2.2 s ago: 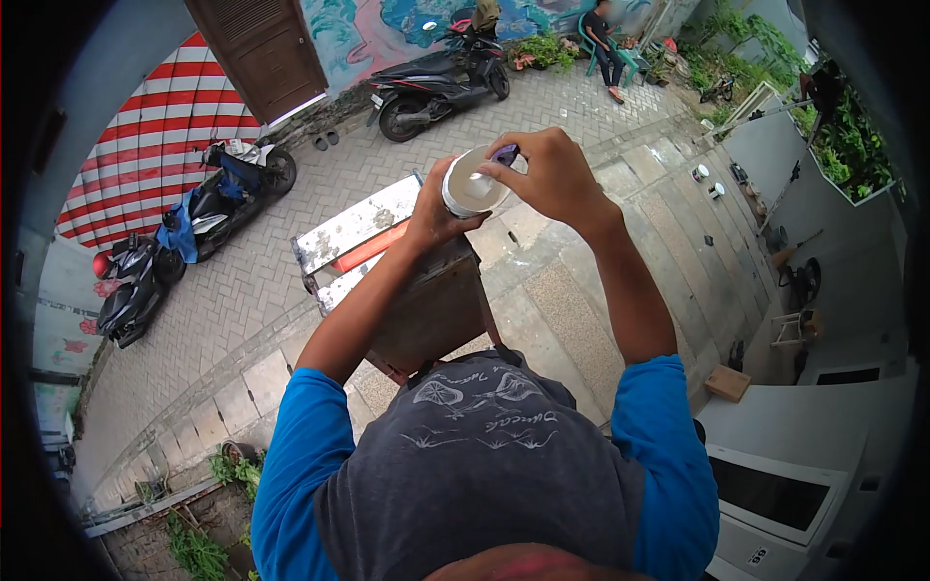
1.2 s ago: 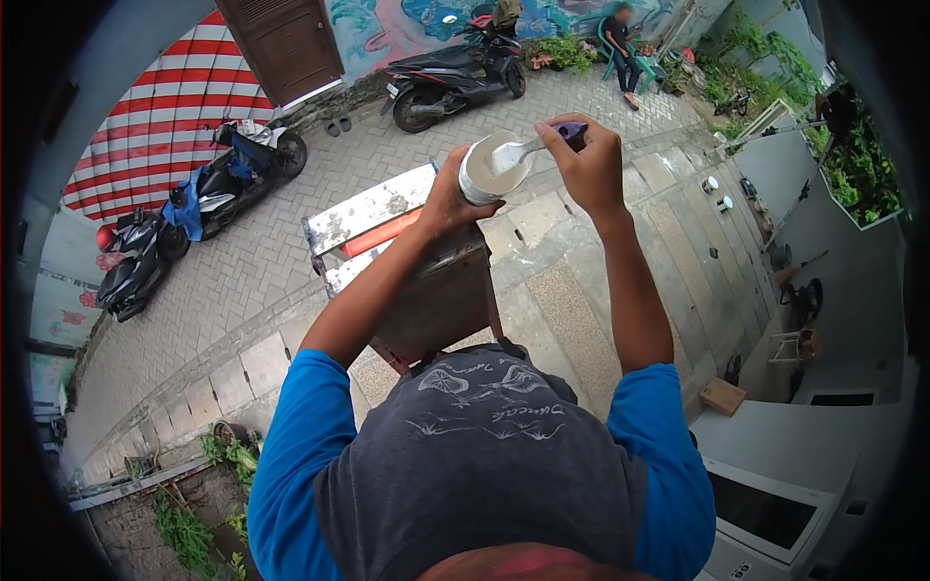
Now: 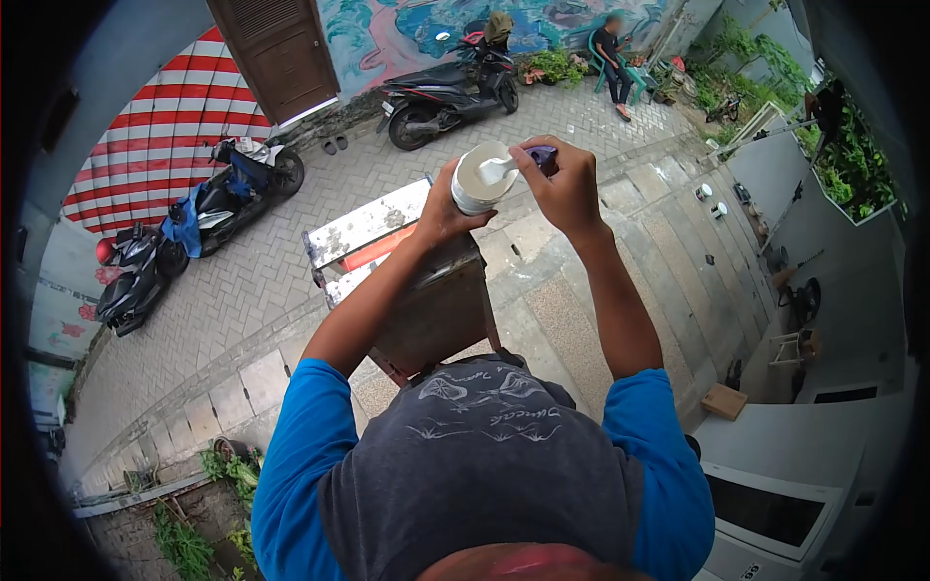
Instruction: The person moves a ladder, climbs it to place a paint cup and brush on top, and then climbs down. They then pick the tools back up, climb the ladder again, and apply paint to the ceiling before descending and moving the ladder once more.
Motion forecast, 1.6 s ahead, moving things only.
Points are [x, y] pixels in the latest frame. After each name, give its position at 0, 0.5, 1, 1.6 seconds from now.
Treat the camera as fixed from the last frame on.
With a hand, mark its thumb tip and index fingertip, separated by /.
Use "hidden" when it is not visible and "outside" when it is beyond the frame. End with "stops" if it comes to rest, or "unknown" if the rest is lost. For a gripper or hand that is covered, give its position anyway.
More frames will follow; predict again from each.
paintbrush with purple handle: [516, 163] [521, 160] [534, 149] [659, 18]
right hand: [514, 153]/[524, 152] [528, 149]/[532, 153] [561, 130]/[559, 137] [697, 29]/[685, 27]

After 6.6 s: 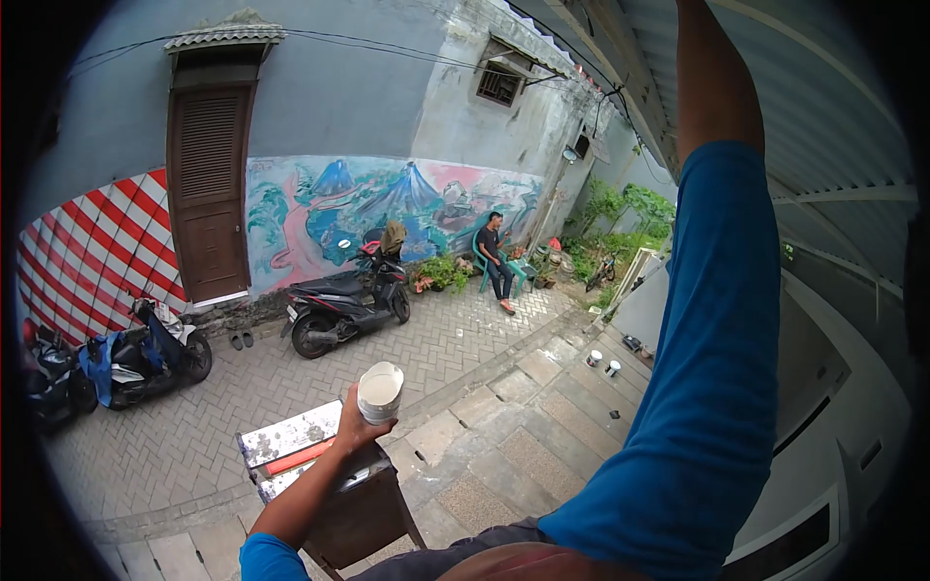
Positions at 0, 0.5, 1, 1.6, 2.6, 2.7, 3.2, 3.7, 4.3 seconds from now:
paintbrush with purple handle: hidden hidden hidden hidden hidden hidden [542, 206] [477, 372] [464, 379]
right hand: outside outside outside outside [784, 20]/[789, 22] [766, 20]/[772, 22] [555, 179]/[548, 177] [500, 377]/[492, 376] [491, 386]/[481, 382]

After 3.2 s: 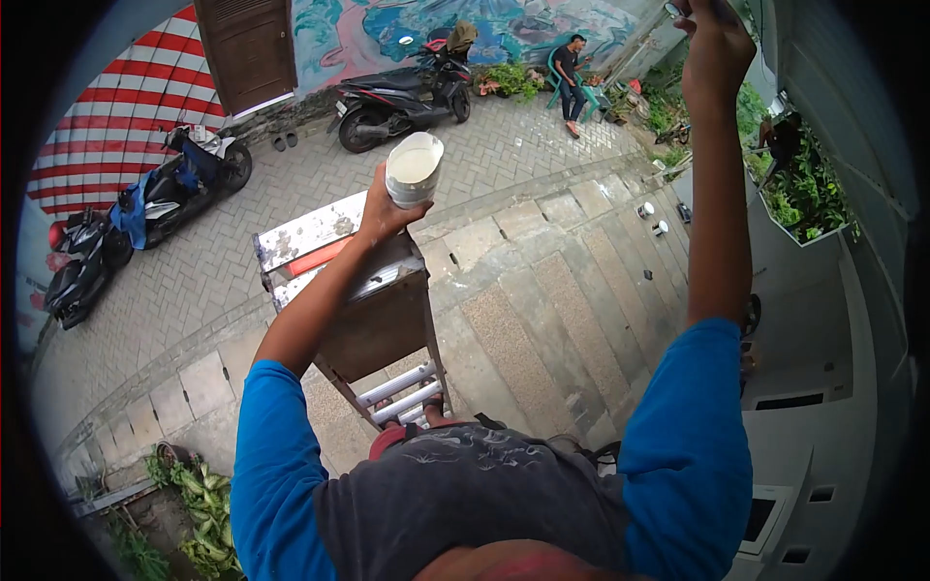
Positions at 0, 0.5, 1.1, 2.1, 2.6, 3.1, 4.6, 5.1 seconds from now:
plastic cup of white paint: [413, 170] [409, 170] [410, 172] [391, 159] [390, 162] [384, 159] [321, 240] [338, 244]
paintbrush with purple handle: [677, 10] [543, 177] [528, 181] [468, 198] [468, 196] [427, 214] [415, 211] [409, 209]
left hand: [430, 204]/[401, 158] [428, 204]/[401, 160] [428, 205]/[402, 159] [414, 193]/[382, 155] [413, 195]/[380, 155] [407, 191]/[374, 153] [357, 272]/[312, 236] [365, 277]/[321, 229]
right hand: outside [570, 191]/[559, 186] [558, 197]/[546, 190] [477, 208]/[479, 200] [483, 202]/[480, 198] [427, 223]/[429, 214] [414, 216]/[419, 208] [414, 215]/[414, 208]

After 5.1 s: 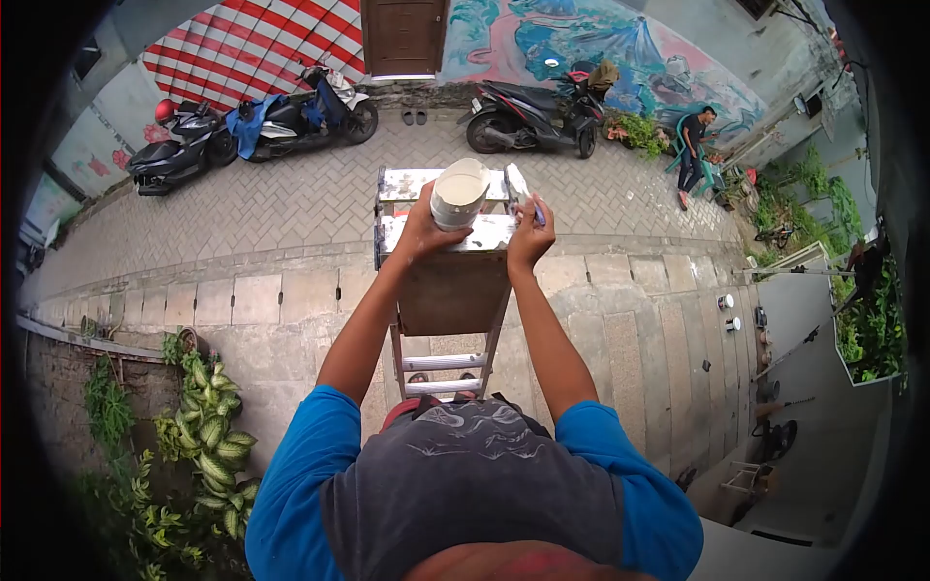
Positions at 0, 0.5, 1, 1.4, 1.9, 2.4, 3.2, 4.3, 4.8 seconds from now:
plastic cup of white paint: [458, 196] [464, 200] [461, 200] [463, 200] [463, 200] [459, 198] [451, 197] [468, 205] [472, 212]
paintbrush with purple handle: [526, 195] [511, 171] [458, 163] [435, 171] [430, 173] [420, 186] [408, 185] hidden hidden
left hand: [471, 232]/[448, 179] [474, 238]/[451, 172] [471, 237]/[459, 187] [474, 240]/[459, 187] [469, 238]/[457, 184] [467, 238]/[453, 193] [460, 232]/[443, 192] [474, 227]/[461, 181] [470, 240]/[465, 187]
right hand: [529, 201]/[530, 196] [521, 181]/[524, 179] [490, 175]/[490, 173] [474, 187]/[471, 184] [465, 198]/[461, 191] [541, 210]/[540, 205] [519, 240]/[497, 244] [532, 245]/[518, 235] [542, 249]/[527, 242]

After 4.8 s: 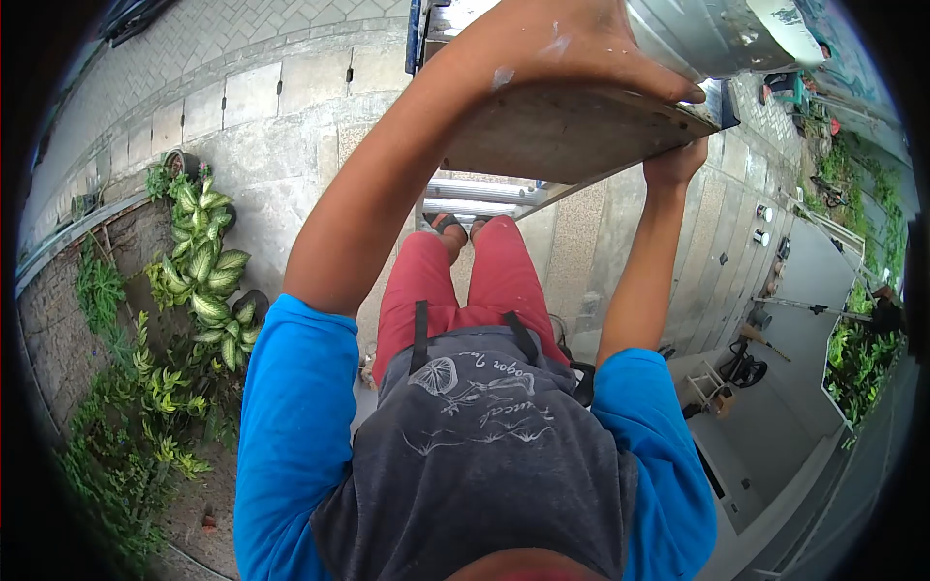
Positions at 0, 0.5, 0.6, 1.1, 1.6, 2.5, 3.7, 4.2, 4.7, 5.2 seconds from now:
plastic cup of white paint: [715, 35] [704, 19] [709, 20] [703, 36] [704, 68] [522, 202] [441, 198] [404, 203] [377, 199] [367, 207]
paintbrush with purple handle: hidden hidden hidden hidden hidden [454, 186] [384, 200] [351, 201] [332, 197] [328, 209]
left hand: [687, 90]/outside [689, 87]/outside [685, 87]/outside [673, 105]/outside [689, 137]/[714, 31] [530, 256]/[506, 172] [467, 238]/[429, 176] [428, 242]/[388, 186] [399, 233]/[367, 186] [386, 235]/[360, 198]
right hand: [701, 117]/[678, 91] [711, 120]/[686, 89] [712, 122]/[688, 91] [716, 122]/[696, 91] [714, 116]/[697, 84] [700, 83]/[671, 53] [709, 81]/[677, 49] [641, 152]/[636, 107] [647, 159]/[655, 110] [654, 159]/[664, 111]

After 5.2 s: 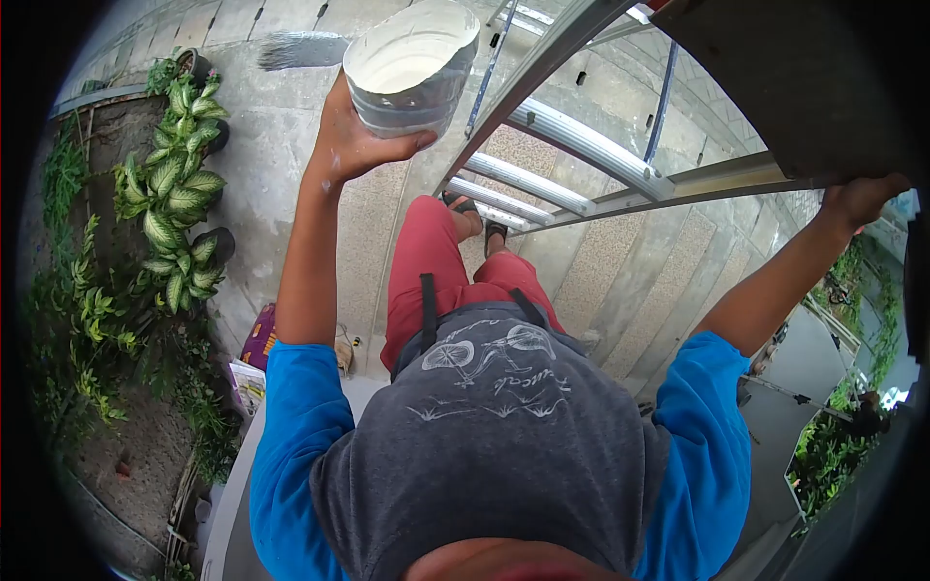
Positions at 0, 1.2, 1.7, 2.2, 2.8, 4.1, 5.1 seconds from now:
plastic cup of white paint: [410, 73] [476, 244] [436, 271] [391, 328] [365, 389] [251, 390] [235, 387]
paintbrush with purple handle: [331, 51] [419, 248] [389, 274] [357, 332] [343, 386] [227, 380] [234, 392]
left hand: [428, 138]/[400, 58] [500, 284]/[460, 225] [459, 302]/[421, 253] [410, 346]/[379, 316] [386, 397]/[351, 385] [261, 388]/[249, 395] [236, 381]/[238, 391]

